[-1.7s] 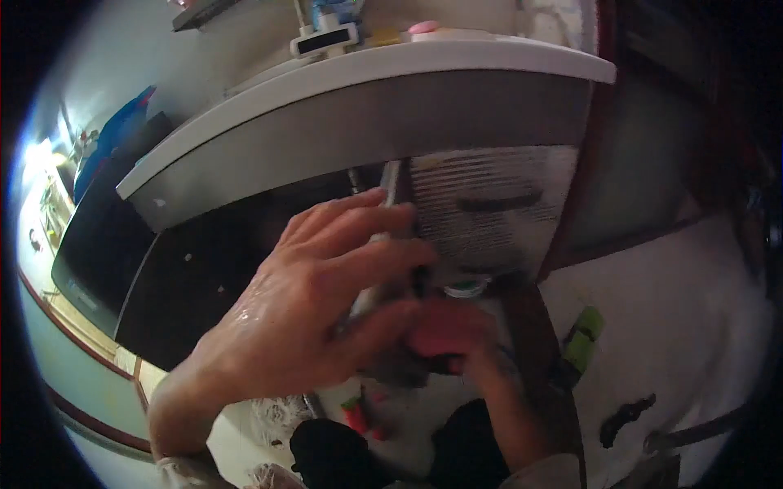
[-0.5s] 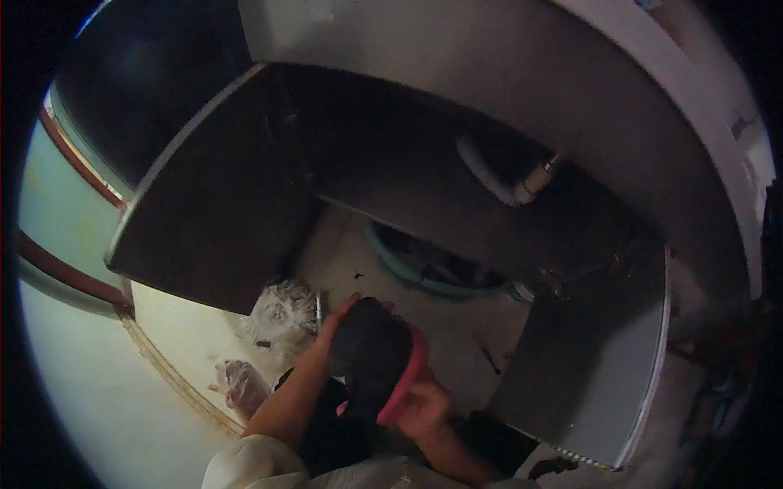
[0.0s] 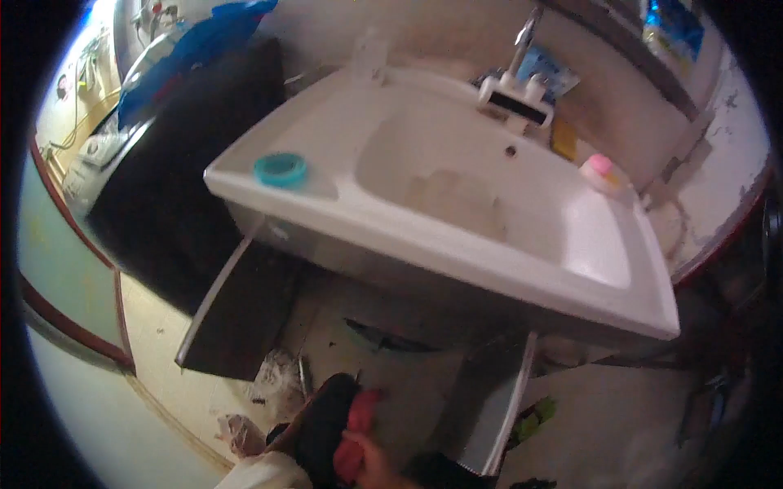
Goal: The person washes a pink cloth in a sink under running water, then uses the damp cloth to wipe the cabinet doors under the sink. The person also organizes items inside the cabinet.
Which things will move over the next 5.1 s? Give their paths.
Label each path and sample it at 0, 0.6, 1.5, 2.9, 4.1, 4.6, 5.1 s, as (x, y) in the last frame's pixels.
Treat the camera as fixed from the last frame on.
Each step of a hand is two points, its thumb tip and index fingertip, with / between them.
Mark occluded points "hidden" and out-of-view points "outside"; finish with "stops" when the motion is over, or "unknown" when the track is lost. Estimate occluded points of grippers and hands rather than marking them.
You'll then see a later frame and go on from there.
pink and black cloth: (339, 430) (342, 428) (249, 316) (473, 136) (488, 156) (493, 158) (502, 161)
clear plastic container: (455, 208) (455, 208) (450, 233) (642, 238) stops
chrome faucet lever: (536, 86) (536, 86) (536, 86) (536, 86) (536, 86) (536, 86) (543, 104)
left hand: (308, 381)/(336, 386) (300, 415)/(313, 416) (171, 272)/(248, 275) (475, 116)/(459, 131) (466, 119)/(476, 144) (501, 138)/(495, 145) (484, 121)/(483, 132)
right hand: (356, 427)/(342, 424) (351, 427)/(361, 436) (468, 230)/(470, 209) (486, 256)/(474, 248) (563, 123)/(556, 125) (512, 153)/(498, 168) (555, 123)/(555, 118)

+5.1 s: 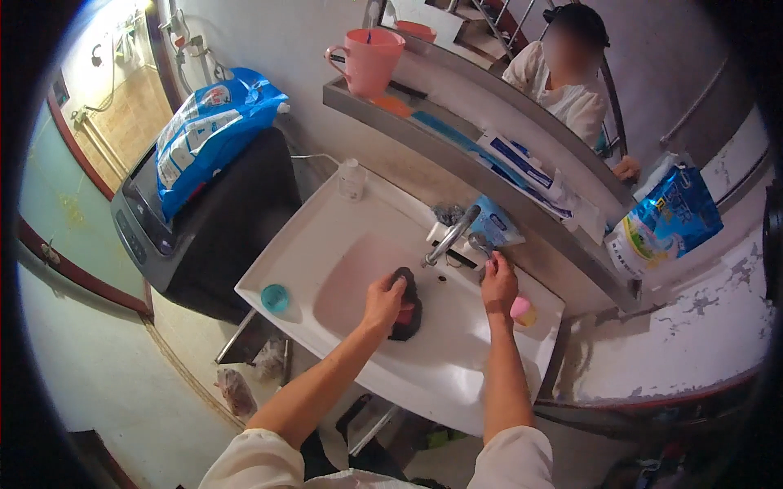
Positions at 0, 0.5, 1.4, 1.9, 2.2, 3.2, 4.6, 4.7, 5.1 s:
pink and black cloth: (405, 307) (394, 295) (417, 289) (404, 319) (412, 302) (385, 309) (393, 301) (411, 299) (393, 321)
left hand: (403, 277)/(407, 276) (422, 296)/(423, 284) (373, 256)/(375, 251) (375, 332)/(374, 323) (379, 312)/(375, 304) (357, 324)/(357, 316) (396, 298)/(393, 293) (411, 301)/(409, 295) (361, 309)/(356, 300)
right hand: (488, 262)/(495, 252) (423, 304)/(423, 287) (467, 285)/(467, 274) (432, 331)/(435, 331) (451, 319)/(450, 314) (405, 331)/(415, 329) (409, 348)/(408, 328) (412, 343)/(412, 324) (433, 334)/(436, 334)

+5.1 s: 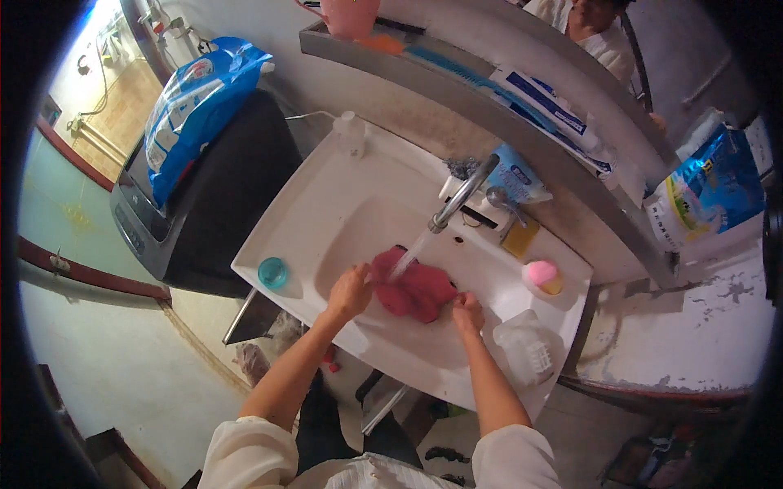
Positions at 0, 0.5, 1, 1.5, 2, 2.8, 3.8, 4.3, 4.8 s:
pink and black cloth: (412, 286) (412, 289) (413, 283) (432, 277) (432, 298) (428, 282) (420, 299) (434, 281) (416, 308)
left hand: (375, 276)/(369, 265) (395, 282)/(401, 265) (406, 303)/(404, 299) (397, 267)/(399, 259) (408, 293)/(409, 284) (386, 265)/(388, 255) (392, 313)/(390, 310) (424, 295)/(422, 259) (409, 313)/(417, 280)
right hand: (456, 300)/(459, 300) (438, 280)/(436, 271) (455, 308)/(449, 295) (487, 279)/(488, 268) (444, 292)/(438, 282) (471, 274)/(475, 262) (441, 327)/(441, 321) (466, 281)/(464, 263) (434, 287)/(405, 290)

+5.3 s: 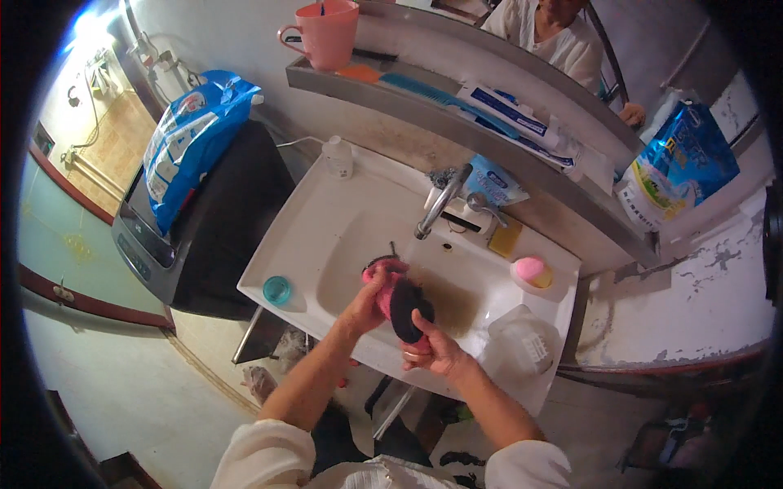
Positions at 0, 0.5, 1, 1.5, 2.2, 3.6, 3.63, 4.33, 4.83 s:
pink and black cloth: (403, 303) (400, 290) (394, 281) (373, 280) (381, 278) (386, 278) (388, 277) (393, 274) (388, 268)
left hand: (377, 269)/(406, 269) (398, 274)/(397, 270) (395, 256)/(394, 263) (379, 267)/(372, 260) (388, 267)/(383, 259) (394, 266)/(388, 258) (397, 265)/(390, 257) (402, 265)/(395, 258) (390, 257)/(385, 250)
right hand: (420, 310)/(415, 333) (410, 310)/(424, 306) (410, 312)/(412, 302) (425, 306)/(427, 297) (426, 301)/(433, 292) (426, 304)/(435, 297) (427, 304)/(435, 297) (437, 309)/(439, 302) (428, 302)/(432, 295)

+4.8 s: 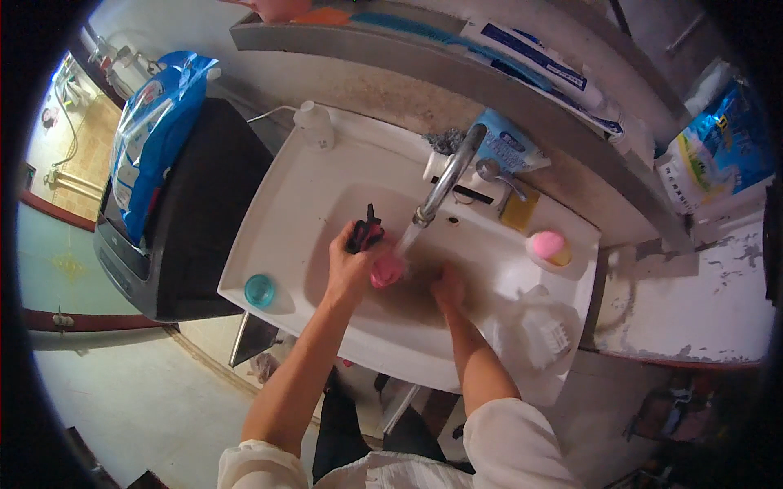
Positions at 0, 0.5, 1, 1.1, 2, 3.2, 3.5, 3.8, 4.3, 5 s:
pink and black cloth: (378, 257) (379, 257) (381, 260) (379, 260) (383, 263) (390, 260) (419, 275) (418, 275) (406, 257) (414, 261)
left hand: (380, 243)/(372, 236) (388, 243)/(380, 233) (388, 244)/(379, 233) (388, 245)/(379, 234) (396, 251)/(387, 243) (359, 259)/(355, 238) (398, 273)/(400, 254) (424, 267)/(414, 257) (350, 266)/(355, 258) (362, 283)/(365, 277)
right hand: (428, 279)/(432, 271) (427, 277)/(433, 272) (429, 278)/(435, 270) (428, 278)/(435, 270) (415, 273)/(425, 266) (428, 247)/(424, 243) (438, 252)/(431, 244) (414, 284)/(419, 260) (462, 255)/(455, 243) (462, 287)/(456, 277)

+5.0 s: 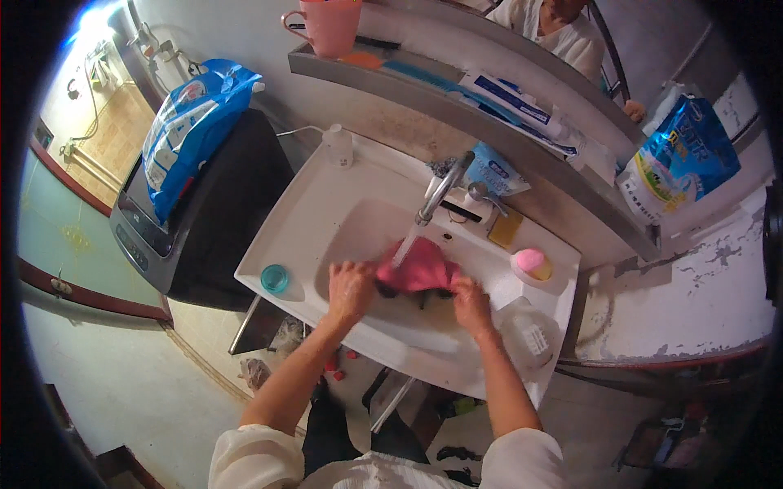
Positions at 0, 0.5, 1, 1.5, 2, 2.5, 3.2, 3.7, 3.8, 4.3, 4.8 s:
pink and black cloth: (416, 269) (415, 266) (415, 263) (415, 274) (414, 282) (416, 281) (406, 298) (409, 296) (410, 284) (413, 279) (418, 279)
left hand: (370, 283)/(373, 278) (378, 264)/(378, 254) (380, 254)/(381, 247) (379, 254)/(380, 246) (376, 260)/(376, 257) (372, 265)/(372, 259) (358, 296)/(357, 294) (356, 278)/(361, 275) (363, 255)/(369, 251) (375, 256)/(379, 250) (381, 257)/(387, 249)
right hand: (457, 297)/(452, 288) (454, 274)/(453, 263) (454, 259)/(457, 251) (459, 261)/(453, 255) (466, 271)/(457, 267) (463, 266)/(459, 260) (440, 316)/(435, 312) (439, 298)/(434, 294) (453, 270)/(447, 264) (451, 254)/(448, 249) (448, 254)/(445, 251)

